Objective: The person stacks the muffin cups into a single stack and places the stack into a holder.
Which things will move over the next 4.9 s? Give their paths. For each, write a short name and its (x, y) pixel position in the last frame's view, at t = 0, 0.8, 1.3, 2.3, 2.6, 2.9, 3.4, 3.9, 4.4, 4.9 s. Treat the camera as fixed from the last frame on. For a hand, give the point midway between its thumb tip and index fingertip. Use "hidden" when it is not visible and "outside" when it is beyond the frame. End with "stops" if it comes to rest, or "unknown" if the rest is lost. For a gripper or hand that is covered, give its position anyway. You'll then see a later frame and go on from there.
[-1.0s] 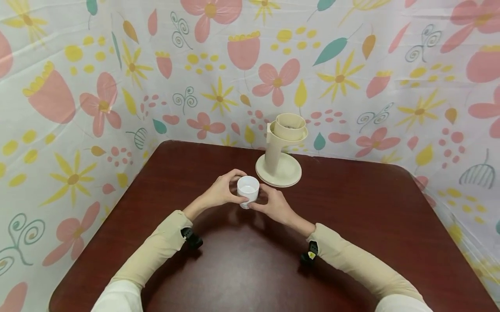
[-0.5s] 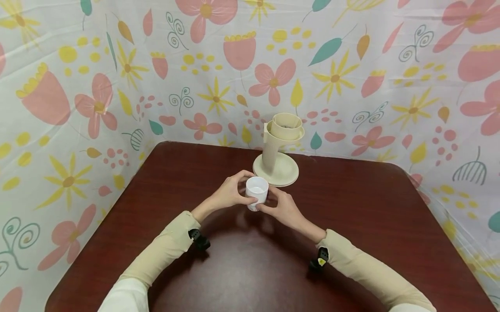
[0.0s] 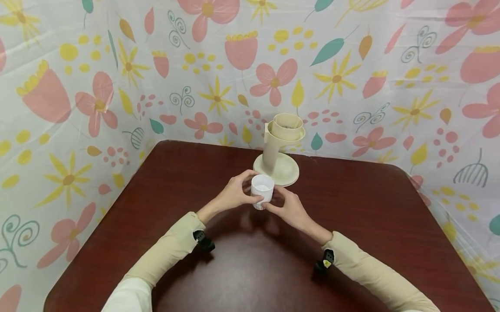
stack of white muffin cups: (262, 191) (272, 181) (274, 177) (275, 165) (275, 160) (276, 156) (279, 145) (281, 136) (284, 130) (287, 123)
left hand: (271, 188) (280, 176) (282, 173) (282, 161) (282, 156) (283, 151) (285, 140) (287, 131) (290, 123) (291, 116)
right hand: (272, 196) (282, 185) (284, 181) (287, 167) (289, 161) (291, 156) (290, 147) (293, 138) (296, 131) (299, 124)

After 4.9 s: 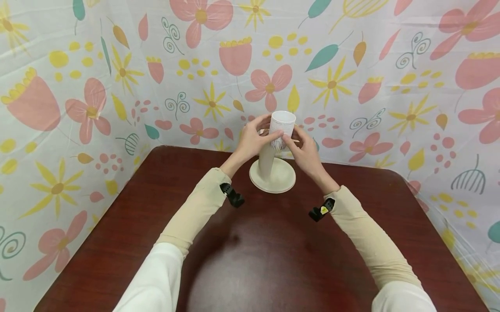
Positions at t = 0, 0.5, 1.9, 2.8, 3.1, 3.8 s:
stack of white muffin cups: (281, 128) (283, 124) (286, 115) (285, 124) stops
left hand: (286, 122) (288, 117) (291, 112) (288, 120) (289, 123) (271, 133)
right hand: (293, 129) (295, 124) (297, 117) (296, 125) (297, 126) (306, 131)

